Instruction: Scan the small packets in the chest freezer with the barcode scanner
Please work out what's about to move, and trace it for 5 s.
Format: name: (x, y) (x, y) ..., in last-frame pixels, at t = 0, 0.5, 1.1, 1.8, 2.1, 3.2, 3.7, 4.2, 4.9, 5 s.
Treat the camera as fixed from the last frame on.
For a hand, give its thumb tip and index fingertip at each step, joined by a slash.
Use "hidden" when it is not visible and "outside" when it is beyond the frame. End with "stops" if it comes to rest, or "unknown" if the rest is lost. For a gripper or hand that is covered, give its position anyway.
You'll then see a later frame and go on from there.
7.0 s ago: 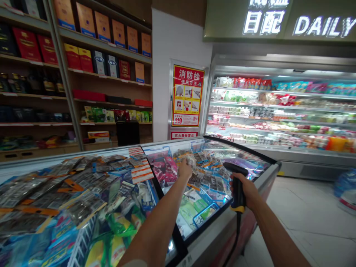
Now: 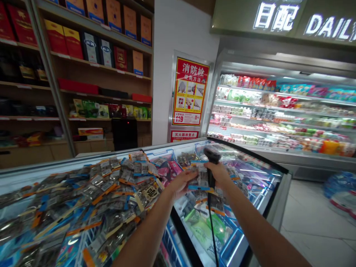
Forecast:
black and yellow barcode scanner: (212, 165) (240, 133) (205, 203) (212, 207) (214, 212) (222, 222) (218, 201) (210, 196) (217, 207) (217, 208)
small blue-edged snack packet: (199, 177) (173, 159) (170, 161) (159, 164) (179, 160) (184, 163) (183, 163) (177, 162) stops
left hand: (199, 174)/(200, 173) (172, 163)/(172, 159) (168, 163)/(168, 160) (159, 165)/(159, 161) (176, 162)/(176, 158) (183, 164)/(182, 161) (182, 164)/(180, 162) (176, 164)/(173, 161) stops
right hand: (203, 166)/(207, 165) (235, 126)/(237, 128) (201, 187)/(199, 196) (208, 191)/(207, 200) (210, 193)/(205, 200) (216, 199)/(213, 207) (211, 186)/(209, 196) (205, 185)/(204, 193) (209, 197)/(211, 209) (209, 198)/(212, 211)

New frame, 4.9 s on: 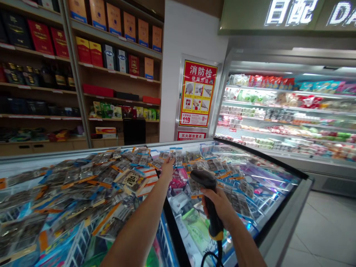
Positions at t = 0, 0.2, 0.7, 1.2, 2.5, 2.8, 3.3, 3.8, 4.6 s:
black and yellow barcode scanner: (209, 200) (209, 201) (214, 194) (249, 184) (236, 191) (228, 191) (215, 193) (221, 190) (223, 190)
small blue-edged snack packet: (176, 156) (177, 157) (176, 156) (192, 161) hidden hidden hidden hidden hidden
small orange-edged snack packet: hidden hidden hidden hidden (148, 246) (160, 209) (179, 165) (181, 170) (183, 179)
left hand: (174, 159)/(173, 156) (175, 159)/(173, 156) (175, 158)/(174, 155) (196, 162)/(194, 160) (153, 236)/(154, 204) (165, 210)/(158, 201) (185, 164)/(185, 165) unknown
right hand: (202, 189)/(203, 202) (201, 189)/(203, 203) (209, 184)/(208, 194) (247, 174)/(243, 175) (235, 180)/(231, 180) (227, 179)/(223, 180) (213, 181)/(210, 184) (220, 178)/(215, 180) (222, 180)/(218, 182)

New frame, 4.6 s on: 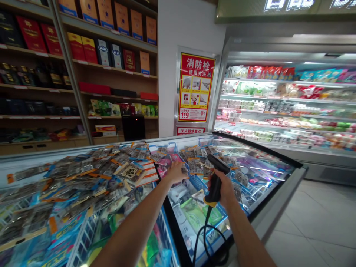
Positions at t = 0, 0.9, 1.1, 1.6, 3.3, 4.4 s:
black and yellow barcode scanner: (216, 178) (199, 186) (199, 188) (202, 190) (245, 180) (236, 175)
small orange-edged snack packet: (181, 171) (176, 154) (175, 150) (176, 150) hidden hidden
right hand: (215, 169)/(211, 171) (193, 176)/(194, 185) (194, 177)/(193, 186) (197, 177)/(195, 184) (243, 169)/(242, 173) (235, 165)/(232, 169)

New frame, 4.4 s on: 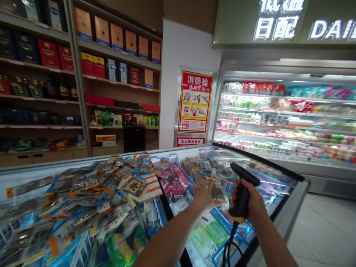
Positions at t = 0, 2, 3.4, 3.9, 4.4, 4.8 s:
black and yellow barcode scanner: (242, 191) (203, 208) (238, 195) (263, 202) (237, 190) (226, 184)
small orange-edged snack packet: (202, 182) (176, 166) (190, 173) (199, 173) hidden hidden
left hand: (224, 208)/(213, 185) (175, 166)/(177, 165) (188, 172)/(188, 170) (201, 177)/(196, 171) (169, 169)/(168, 164) (170, 168)/(168, 164)
right hand: (240, 180)/(237, 184) (197, 192)/(196, 201) (236, 185)/(234, 188) (261, 190)/(257, 193) (235, 179)/(232, 182) (224, 175)/(221, 176)

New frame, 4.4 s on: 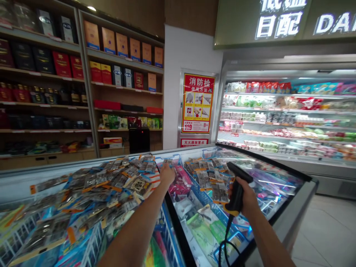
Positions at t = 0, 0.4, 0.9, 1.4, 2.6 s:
black and yellow barcode scanner: (237, 188) (226, 181) (223, 184) (205, 193) (242, 189)
small dark snack packet: (167, 164) (168, 163) (172, 164) (177, 167) (193, 166)
left hand: (172, 168)/(171, 164) (173, 168)/(171, 163) (180, 169)/(176, 168) (178, 165)/(178, 165) (193, 164)/(194, 164)
right hand: (235, 177)/(232, 179) (225, 173)/(222, 174) (221, 176)/(218, 178) (201, 181)/(199, 187) (240, 178)/(238, 182)

